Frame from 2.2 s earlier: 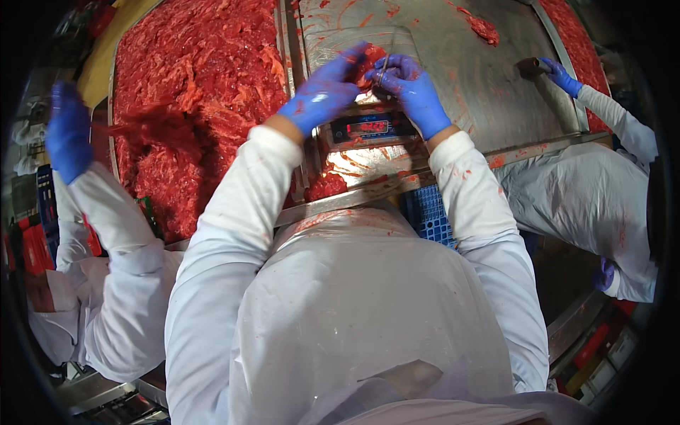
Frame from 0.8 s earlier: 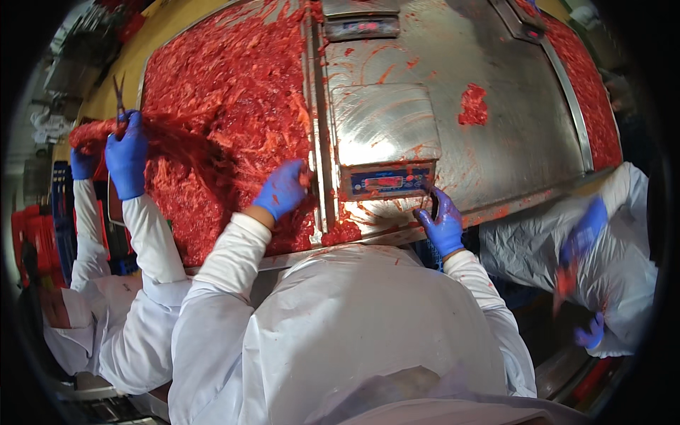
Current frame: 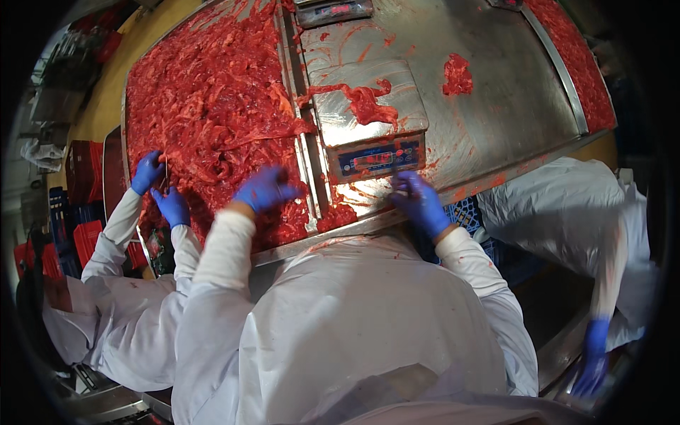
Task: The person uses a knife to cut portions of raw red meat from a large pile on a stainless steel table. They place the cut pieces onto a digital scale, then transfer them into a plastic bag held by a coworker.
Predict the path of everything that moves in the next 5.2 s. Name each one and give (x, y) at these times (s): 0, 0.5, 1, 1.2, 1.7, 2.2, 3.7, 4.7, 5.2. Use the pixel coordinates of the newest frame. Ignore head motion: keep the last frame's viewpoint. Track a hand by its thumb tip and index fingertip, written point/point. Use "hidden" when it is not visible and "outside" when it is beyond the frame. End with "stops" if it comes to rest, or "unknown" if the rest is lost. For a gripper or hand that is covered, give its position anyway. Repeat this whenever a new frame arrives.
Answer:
metal scissors: (397, 178) (358, 200) (368, 158) (394, 155) (352, 120) (344, 115) (377, 153) (317, 113) (438, 155)
raw red meat portion: (367, 104) (367, 104) (368, 103) (376, 103) (371, 101) (363, 97) (363, 97) (368, 97) (456, 107)
raw red meat portion: hidden hidden hidden hidden hidden hidden hidden (286, 133) (301, 164)
left hand: (299, 193)/(287, 177) (294, 198)/(301, 190) (331, 110)/(328, 105) (331, 135)/(331, 130) (335, 135)/(331, 131) (327, 150)/(325, 147) (343, 132)/(335, 128) (282, 145)/(265, 128) (296, 168)/(296, 157)
right hand: (389, 200)/(394, 179) (367, 210)/(362, 205) (370, 168)/(371, 160) (396, 170)/(392, 171) (360, 132)/(353, 138) (343, 120)/(341, 126) (385, 165)/(375, 168) (314, 126)/(314, 97) (424, 169)/(433, 156)

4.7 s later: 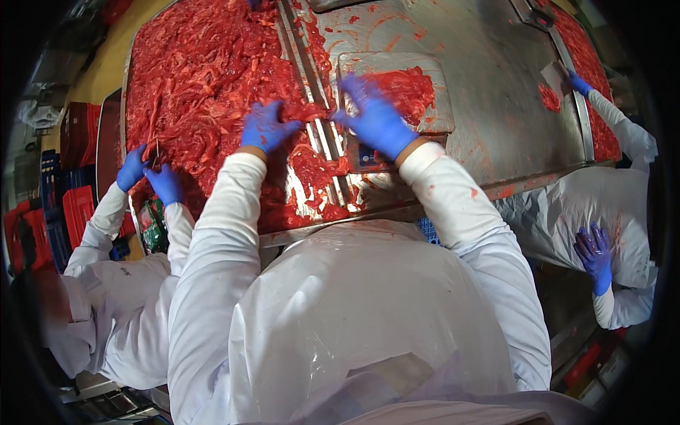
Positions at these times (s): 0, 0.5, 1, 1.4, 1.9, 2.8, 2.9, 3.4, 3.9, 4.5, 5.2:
metal scissors: (342, 98) (453, 158) (421, 149) (404, 156) (410, 161) (401, 152) (392, 134) (382, 127) (323, 143) (475, 133) (450, 172)
raw red meat portion: (404, 93) (481, 115) (481, 115) (481, 115) (481, 115) hidden hidden hidden hidden hidden hidden
raw red meat portion: (301, 112) (316, 148) (400, 93) (414, 100) (400, 98) stops
raw red meat portion: hidden hidden hidden hidden hidden hidden hidden hidden hidden (313, 165) (395, 94)
left hand: (297, 124)/(279, 104) (311, 152)/(312, 140) (359, 78)/(354, 58) (361, 129)/(361, 117) (257, 144)/(250, 125) (359, 128)/(357, 124) (361, 127)/(359, 122) (351, 143)/(352, 135) (286, 154)/(284, 148) (311, 165)/(309, 157) (334, 82)/(334, 60)
right hand: (337, 111)/(342, 81) (438, 169)/(447, 158) (412, 162)/(413, 149) (402, 176)/(397, 171) (404, 176)/(403, 169) (409, 170)/(400, 173) (398, 154)/(392, 157) (384, 141)/(385, 145) (339, 174)/(333, 161) (451, 142)/(464, 130) (436, 185)/(439, 175)

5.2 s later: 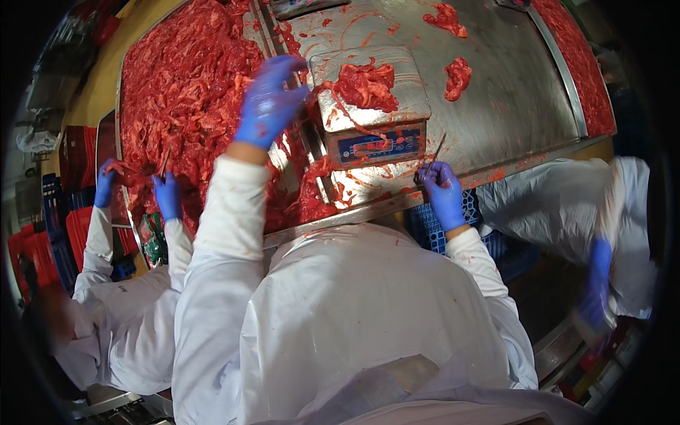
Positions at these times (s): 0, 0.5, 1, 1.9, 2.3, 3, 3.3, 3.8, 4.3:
metal scissors: (435, 159) (348, 132) (448, 143) (330, 159) (417, 175) (358, 71) (413, 57) (407, 153) (399, 162)
raw red meat portion: (363, 86) (363, 86) (363, 86) (363, 86) (363, 86) (397, 72) (466, 80) stops
left hand: (304, 84)/(302, 63) (314, 115)/(308, 103) (247, 143)/(241, 138) (296, 169)/(288, 160) (268, 133)/(254, 111) (267, 125)/(260, 102) (244, 163)/(219, 157) (289, 151)/(283, 141) (309, 135)/(300, 127)
right hand: (423, 175)/(424, 164) (352, 141)/(351, 143) (433, 164)/(430, 154) (334, 171)/(331, 171) (410, 186)/(411, 177) (351, 84)/(357, 61) (400, 72)/(416, 61) (403, 171)/(411, 150) (399, 181)/(406, 164)

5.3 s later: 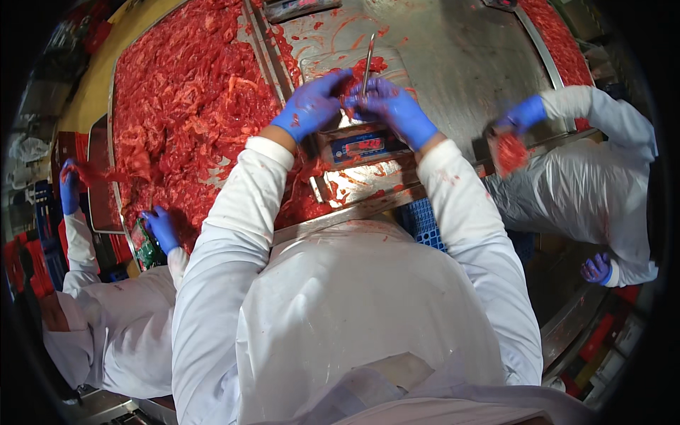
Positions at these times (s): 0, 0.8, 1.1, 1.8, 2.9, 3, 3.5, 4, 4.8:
metal scissors: (368, 70) (411, 108) (388, 127) (322, 96) (394, 156) (403, 161) (356, 105) (368, 114) (437, 141)
raw red meat portion: (359, 82) (356, 84) (356, 84) (366, 81) (446, 77) (446, 77) (446, 77) (446, 77) hidden
left hand: (322, 97)/(331, 68) (315, 109)/(316, 103) (310, 117)/(309, 113) (278, 113)/(265, 92) (340, 85)/(330, 66) (278, 90)/(268, 76) (319, 110)/(315, 104) (307, 132)/(301, 111) (311, 161)/(310, 160)
right hand: (368, 105)/(366, 98) (408, 137)/(402, 130) (397, 148)/(392, 145) (322, 109)/(321, 81) (388, 178)/(394, 159) (396, 177)/(401, 162) (358, 129)/(359, 130) (374, 129)/(362, 132) (447, 157)/(427, 155)

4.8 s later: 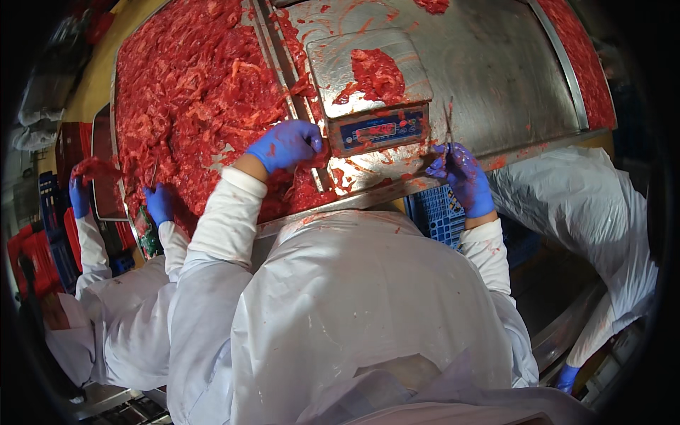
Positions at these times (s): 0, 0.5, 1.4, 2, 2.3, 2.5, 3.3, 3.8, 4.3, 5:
metal scissors: (448, 133) (444, 135) (405, 84) (366, 110) (314, 151) (331, 71) (458, 134) (393, 34) (432, 134) (375, 120)
raw red meat portion: (374, 76) (374, 76) (378, 74) (375, 74) (375, 74) (380, 69) (467, 91) (467, 91) hidden hidden
left hand: (316, 151)/(316, 149) (306, 171)/(297, 161) (352, 81)/(344, 68) (309, 135)/(305, 132) (244, 137)/(227, 125) (287, 166)/(280, 154) (289, 76)/(281, 64) (339, 91)/(342, 65) (339, 125)/(338, 116) (332, 76)/(328, 67)
right hand: (459, 150)/(438, 147) (451, 152)/(433, 149) (396, 115)/(391, 102) (365, 135)/(359, 134) (328, 168)/(322, 161) (330, 84)/(333, 56) (441, 153)/(446, 138) (383, 55)/(390, 37) (419, 155)/(427, 141) (383, 143)/(383, 133)

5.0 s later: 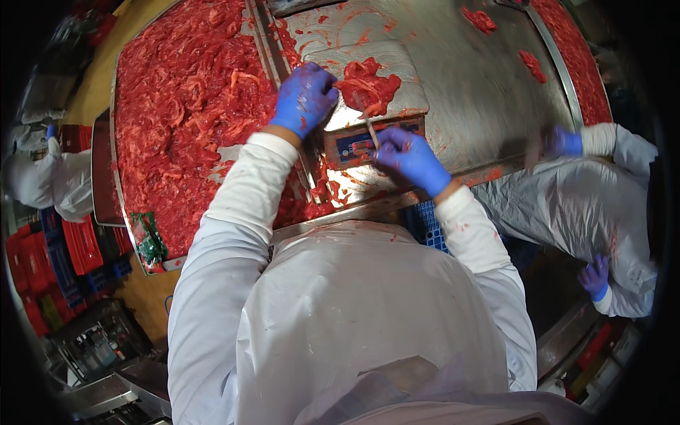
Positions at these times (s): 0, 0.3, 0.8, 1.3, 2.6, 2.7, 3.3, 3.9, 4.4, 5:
metal scissors: (372, 133) (366, 141) (406, 179) (309, 154) (438, 127) (436, 76) (344, 145) (428, 164) (418, 166) (377, 126)
raw red meat portion: hidden hidden hidden hidden hidden hidden hidden hidden (300, 129) (369, 84)
left hand: (331, 89)/(326, 80) (329, 118)/(322, 115) (240, 135)/(231, 123) (272, 91)/(261, 68) (278, 100)/(265, 82) (316, 75)/(302, 48) (299, 93)/(298, 91) (220, 211)/(193, 207) (298, 128)/(294, 123) (349, 104)/(342, 90)
right hand: (379, 156)/(379, 146) (377, 152)/(366, 158) (409, 181)/(406, 174) (314, 165)/(305, 126) (419, 127)/(437, 112) (405, 79)/(425, 67) (325, 161)/(319, 119) (417, 168)/(431, 150) (404, 178)/(420, 154) (378, 150)/(377, 139)

